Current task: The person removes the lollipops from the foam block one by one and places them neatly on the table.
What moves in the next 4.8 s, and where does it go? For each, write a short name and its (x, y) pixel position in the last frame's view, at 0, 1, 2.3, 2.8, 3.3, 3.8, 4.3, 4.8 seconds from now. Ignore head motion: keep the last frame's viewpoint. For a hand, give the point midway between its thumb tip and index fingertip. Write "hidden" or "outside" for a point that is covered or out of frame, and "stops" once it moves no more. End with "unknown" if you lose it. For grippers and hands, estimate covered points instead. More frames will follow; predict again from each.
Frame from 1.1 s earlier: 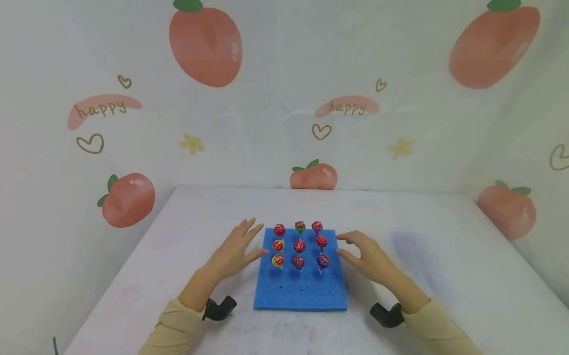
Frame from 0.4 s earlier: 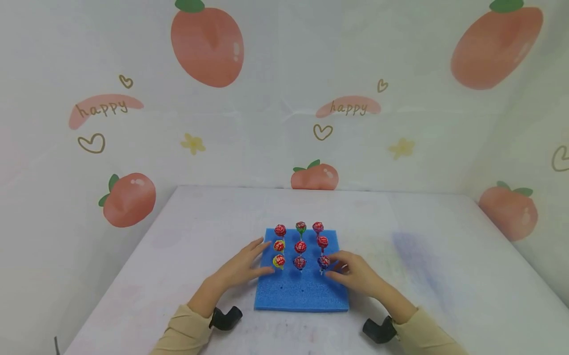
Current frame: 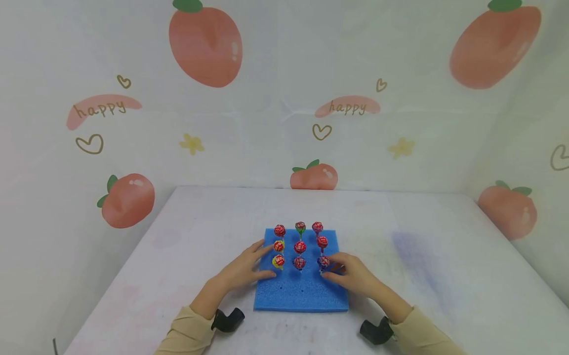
purple lollipop: (324, 263) (323, 264) (322, 263) (324, 260) (329, 256) (339, 253) (345, 251) (350, 250)
right hand: (320, 274) (319, 275) (318, 273) (320, 270) (325, 267) (333, 264) (340, 262) (345, 261)

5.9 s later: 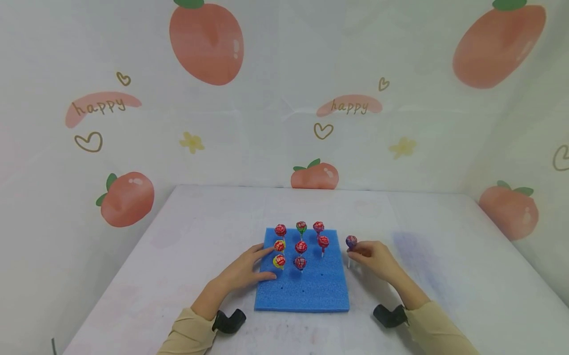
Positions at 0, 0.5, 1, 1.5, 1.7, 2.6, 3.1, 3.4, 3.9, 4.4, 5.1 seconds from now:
right hand: (347, 257) (346, 257) (345, 257) (345, 259) (345, 259) (346, 255) (332, 250) (325, 253) (320, 254) (321, 253) (325, 251)

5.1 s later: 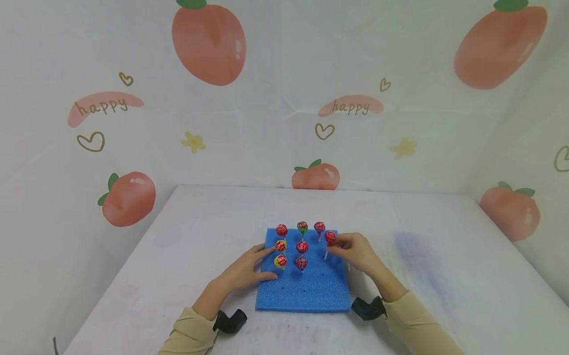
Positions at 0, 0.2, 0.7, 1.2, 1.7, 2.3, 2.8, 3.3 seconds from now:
red lollipop: (330, 239) (332, 237) (338, 236) (343, 235) (344, 236) (347, 236) (350, 237) (352, 238)
right hand: (326, 251) (327, 250) (334, 250) (339, 249) (342, 250) (346, 251) (349, 251) (352, 251)

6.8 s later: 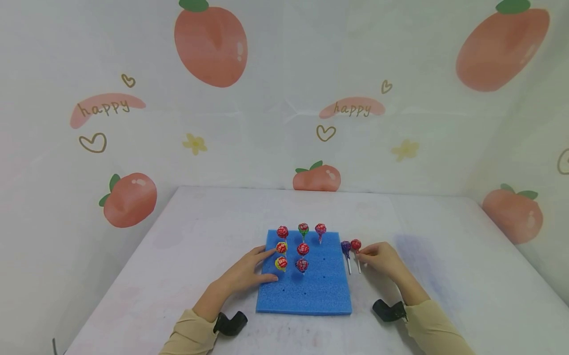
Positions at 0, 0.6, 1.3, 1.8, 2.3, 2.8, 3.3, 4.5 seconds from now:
right hand: (357, 260) (357, 261) (357, 260) (357, 260) (357, 255) (355, 247) (338, 241) (320, 239)

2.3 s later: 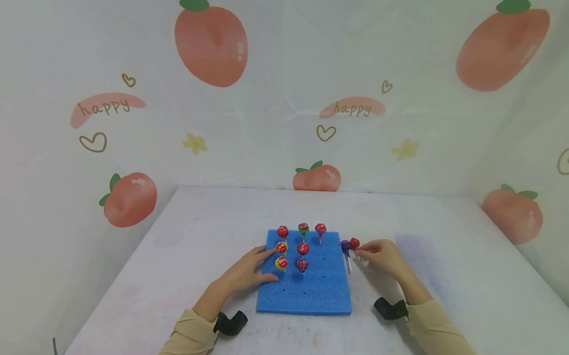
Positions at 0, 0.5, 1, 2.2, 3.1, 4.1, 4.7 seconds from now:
pink lollipop: (321, 229) (321, 229) (321, 229) (321, 229) (321, 229) (329, 228) (335, 230)
right hand: (357, 255) (355, 247) (338, 241) (320, 239) (319, 236) (326, 238) (332, 241)

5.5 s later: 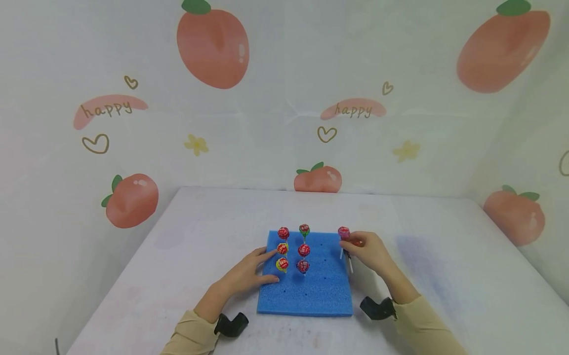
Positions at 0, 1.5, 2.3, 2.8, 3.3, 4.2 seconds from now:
pink lollipop: (343, 233) (359, 232) (365, 232) (367, 233) (368, 235) (368, 241)
right hand: (340, 244) (355, 245) (362, 245) (366, 246) (368, 248) (368, 253)

